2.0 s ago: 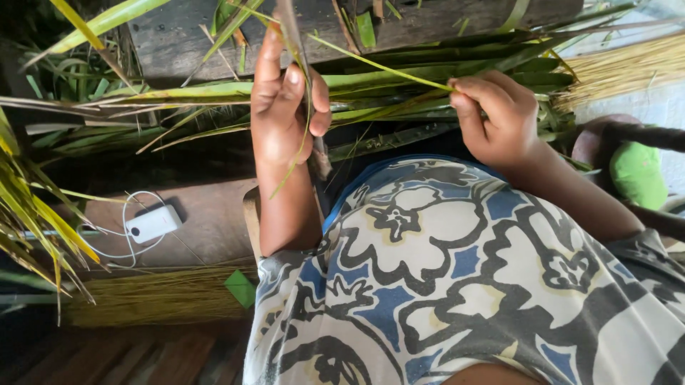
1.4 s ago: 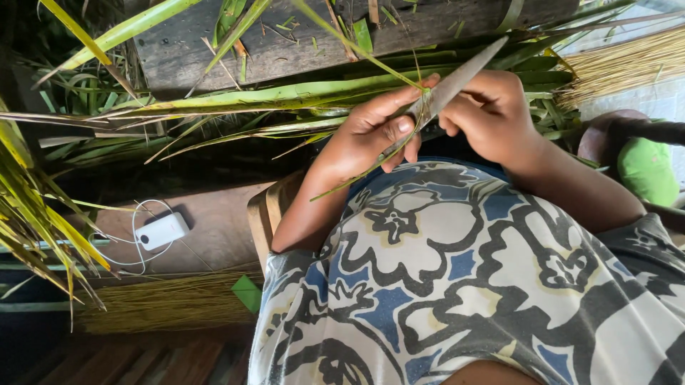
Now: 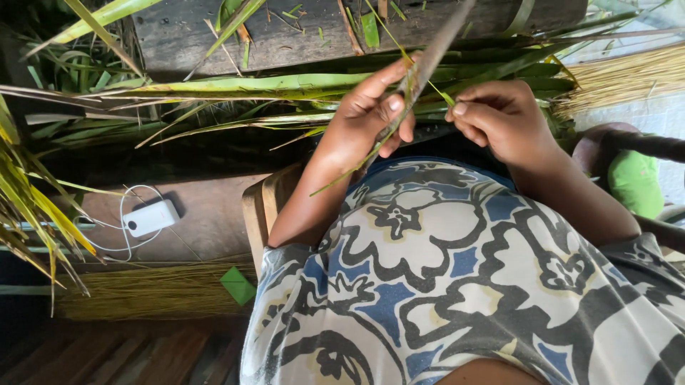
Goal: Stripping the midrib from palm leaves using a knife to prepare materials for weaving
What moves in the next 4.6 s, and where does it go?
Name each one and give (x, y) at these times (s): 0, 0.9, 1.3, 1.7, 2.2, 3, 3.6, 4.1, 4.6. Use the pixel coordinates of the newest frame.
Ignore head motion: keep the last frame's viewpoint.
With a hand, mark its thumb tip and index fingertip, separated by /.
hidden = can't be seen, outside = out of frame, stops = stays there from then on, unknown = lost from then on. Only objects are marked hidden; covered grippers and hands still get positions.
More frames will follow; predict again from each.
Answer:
knife: (415, 81) (307, 67) (430, 96) (397, 78) (273, 55) (439, 99) (382, 70) (430, 86) (415, 62)
thin green palm midrib: (398, 45) (427, 43) (380, 35) (366, 37) (449, 23) (377, 33) (374, 16) (356, 13) outside
left hand: (401, 103)/(412, 60) (303, 58)/(296, 17) (416, 112)/(433, 69) (386, 100)/(394, 52) (283, 58)/(245, 8) (416, 121)/(433, 78) (377, 79)/(378, 32) (415, 109)/(426, 55) (404, 85)/(405, 37)
right hand: (455, 106)/(450, 120) (488, 102)/(484, 106) (449, 93)/(442, 89) (456, 97)/(454, 97) (486, 74)/(483, 71) (446, 87)/(437, 83) (439, 93)/(430, 101) (442, 60)/(445, 77) (445, 66)/(438, 71)

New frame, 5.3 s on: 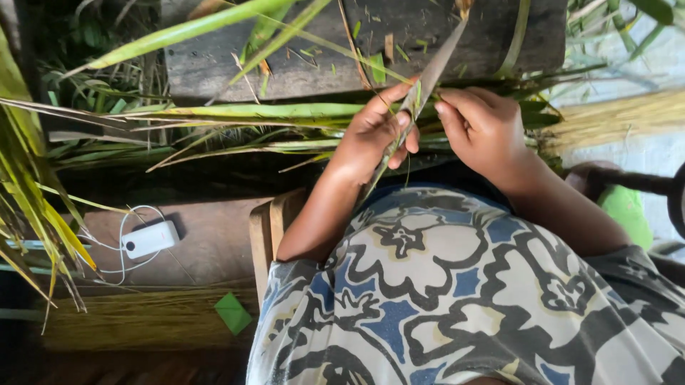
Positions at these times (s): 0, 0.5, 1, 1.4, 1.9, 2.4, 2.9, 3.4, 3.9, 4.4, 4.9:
knife: (417, 98) (428, 112) (428, 111) (426, 107) (442, 118) (448, 145) (438, 117) (436, 116) (440, 115) (437, 105) (384, 89)
thin green palm midrib: (337, 48) (357, 53) (374, 49) (405, 52) (411, 73) (367, 119) (419, 77) (398, 78) (400, 72) (383, 51) (371, 35)
left hand: (405, 118)/(411, 77) (417, 126)/(425, 93) (419, 119)/(428, 83) (423, 103)/(422, 72) (430, 132)/(440, 92) (425, 157)/(446, 133) (423, 130)/(436, 96) (419, 134)/(433, 101) (427, 130)/(436, 92) (425, 119)/(432, 84) (381, 95)/(382, 69)
right hand: (441, 101)/(436, 94) (445, 94)/(435, 93) (442, 88)/(439, 86) (449, 91)/(444, 87) (446, 109)/(447, 124) (467, 128)/(463, 139) (450, 119)/(444, 131) (444, 121)/(430, 107) (448, 108)/(441, 113) (456, 96)/(454, 92) (461, 100)/(456, 99)

